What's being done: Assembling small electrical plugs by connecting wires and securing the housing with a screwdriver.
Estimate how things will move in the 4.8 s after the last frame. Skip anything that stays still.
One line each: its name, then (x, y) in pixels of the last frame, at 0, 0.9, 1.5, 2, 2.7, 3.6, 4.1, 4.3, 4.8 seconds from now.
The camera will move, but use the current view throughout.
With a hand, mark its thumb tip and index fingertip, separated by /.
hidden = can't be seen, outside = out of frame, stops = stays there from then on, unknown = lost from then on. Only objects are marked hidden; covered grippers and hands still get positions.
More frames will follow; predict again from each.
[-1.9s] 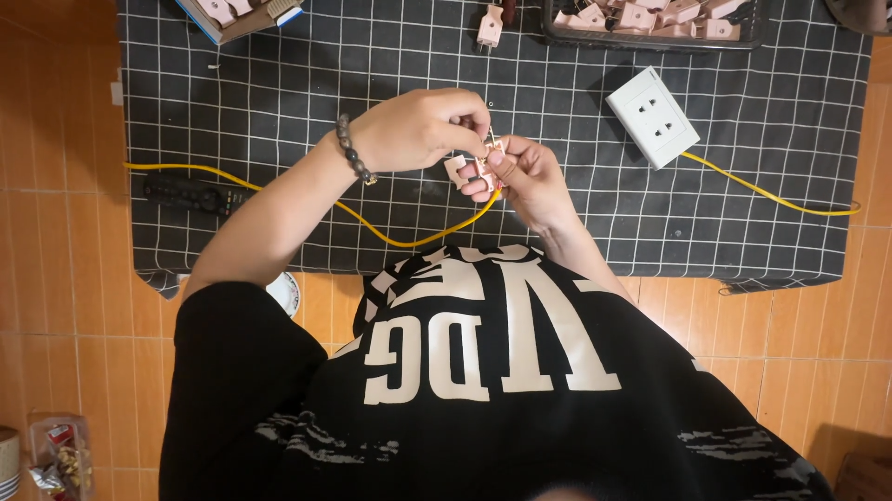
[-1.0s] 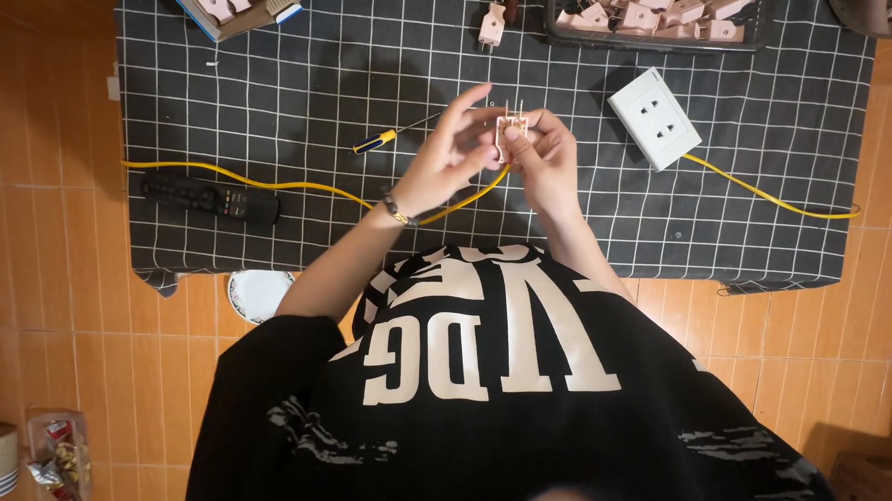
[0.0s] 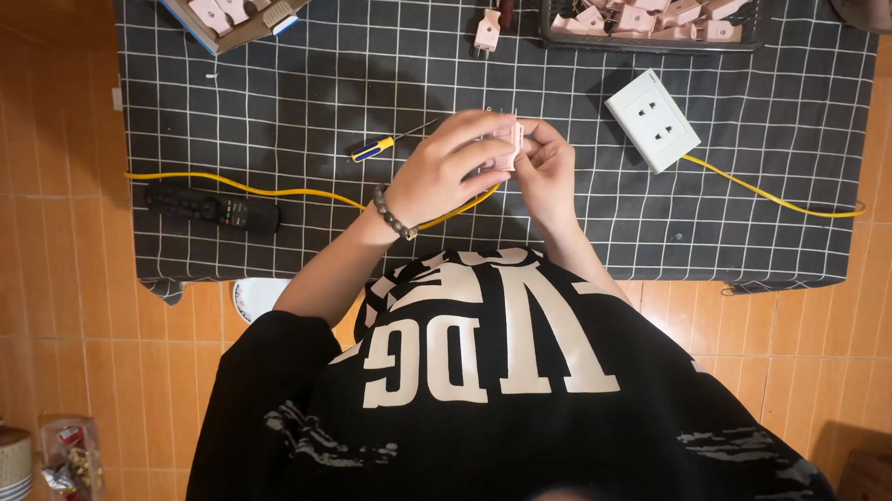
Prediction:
pink plug with yellow cable: (511, 143) (496, 149) (501, 173) (509, 156) (511, 148) (515, 141) (505, 146) (500, 147) (497, 149)
left hand: (507, 172)/(514, 150) (488, 162)/(503, 153) (493, 124)/(494, 128) (494, 113)/(486, 109) (477, 128)/(470, 132) (480, 131)/(481, 125) (497, 154)/(498, 150) (499, 155)/(498, 151) (503, 153)/(506, 127)
right hand: (506, 141)/(502, 123) (490, 162)/(486, 131) (499, 176)/(490, 170) (506, 163)/(497, 156) (507, 154)/(501, 149) (508, 149)/(506, 142) (489, 157)/(492, 142) (485, 158)/(489, 145) (483, 163)/(486, 145)

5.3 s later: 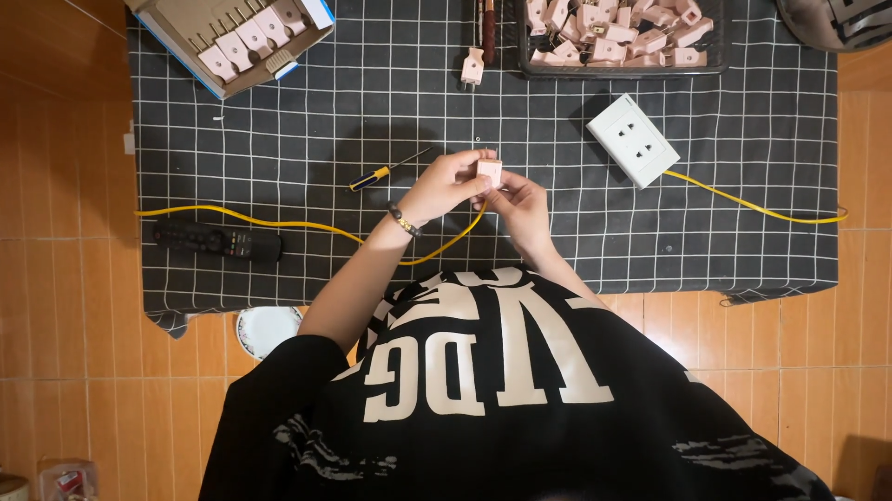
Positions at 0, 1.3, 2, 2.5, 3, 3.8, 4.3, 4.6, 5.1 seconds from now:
pink plug with yellow cable: (489, 174) (493, 171) (489, 173) (491, 172) (492, 167) (481, 167) (483, 151) stops
yellow-handled screwdriver: (381, 173) (381, 173) (381, 173) (381, 173) (381, 173) (381, 173) (385, 173) (371, 172) (418, 167)
left hand: (492, 185)/(497, 156) (477, 156)/(473, 125) (483, 177)/(496, 153) (482, 159)/(481, 157) (464, 153)/(472, 146) (473, 170)/(463, 154) (384, 179)/(388, 159) (357, 163)/(363, 153) (425, 173)/(423, 161)
right hand: (479, 185)/(481, 172) (487, 179)/(484, 171) (482, 181)/(480, 173) (484, 180)/(481, 173) (485, 177)/(484, 167) (472, 178)/(475, 163) (477, 158)/(475, 152) stops

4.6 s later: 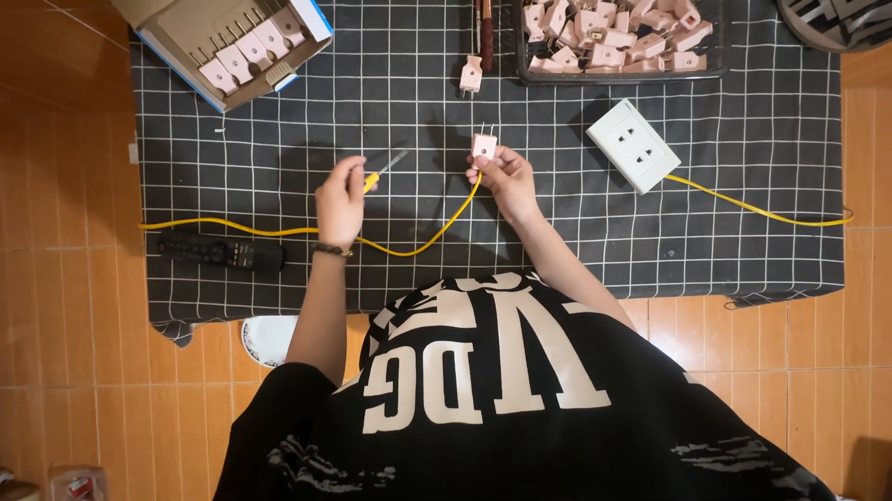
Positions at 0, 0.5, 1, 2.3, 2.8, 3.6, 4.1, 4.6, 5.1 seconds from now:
yellow-handled screwdriver: (372, 180) (419, 175) (440, 181) (457, 167) (459, 166) (463, 164) (464, 167) stops
left hand: (359, 170)/(365, 160) (426, 179)/(424, 168) (446, 186)/(440, 178) (469, 168)/(466, 158) (475, 167)/(461, 146) (484, 182)/(483, 162) (482, 162)/(471, 143) (478, 178)/(470, 161) (476, 177)/(485, 162)

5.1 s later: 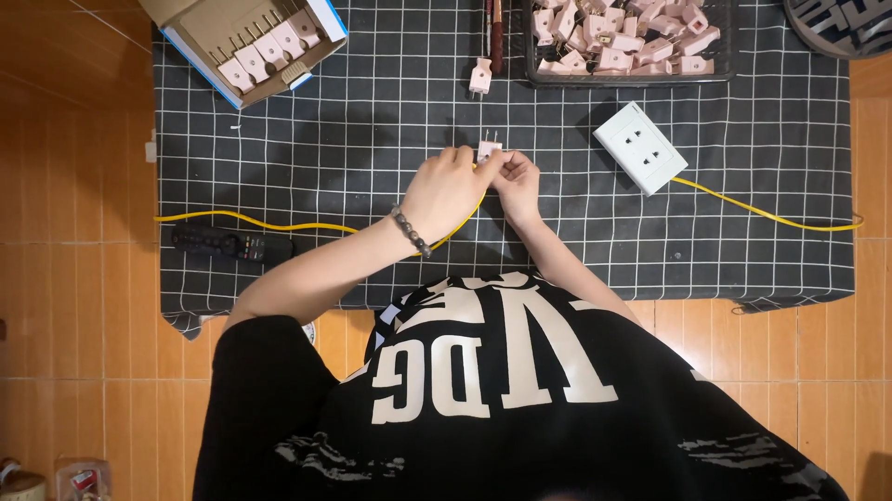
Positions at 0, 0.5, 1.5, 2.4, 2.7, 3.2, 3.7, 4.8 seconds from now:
pink plug with yellow cable: (489, 153) (504, 147) (492, 165) (476, 146) (458, 146) (461, 143) (466, 149) (466, 149)
yellow-handled screwdriver: (474, 166) (388, 128) (382, 151) stops
white power socket with yellow cable: (641, 147) (641, 147) (641, 147) (501, 148) (477, 154) stops
left hand: (484, 171)/(493, 156) (383, 130)/(382, 108) (499, 176)/(495, 142) (478, 158)/(479, 124) (468, 152)/(472, 131) (475, 155)/(478, 139) (462, 181)/(459, 150) (296, 240)/(246, 231)
right hand: (482, 161)/(491, 161) (493, 155)/(503, 155) (498, 167)/(483, 173) (497, 188)/(500, 118) (476, 187)/(476, 122) (472, 184)/(475, 126) (464, 184)/(481, 128) (465, 182)/(483, 130)

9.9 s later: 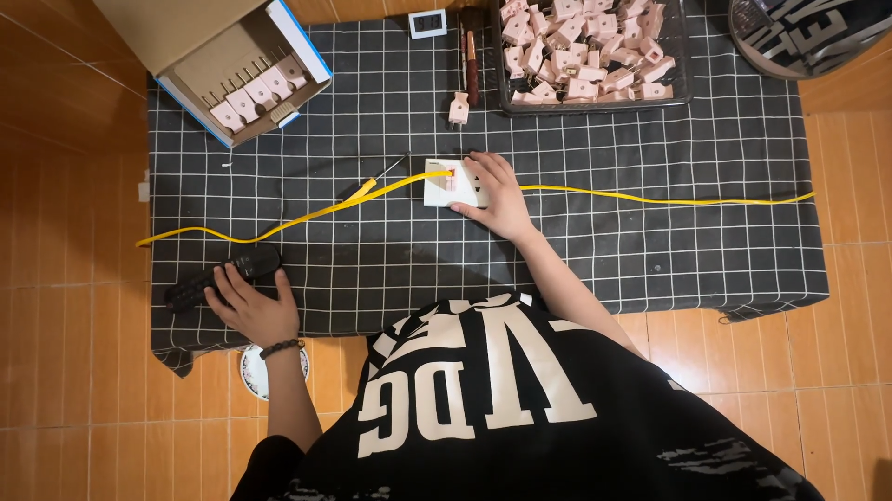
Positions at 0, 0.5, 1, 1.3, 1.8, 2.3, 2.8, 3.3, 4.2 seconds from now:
left hand: (279, 270)/(227, 265) (277, 271)/(226, 266) (259, 278)/(224, 278) (267, 273)/(222, 269) (268, 272)/(227, 267) (256, 279)/(223, 275) stops

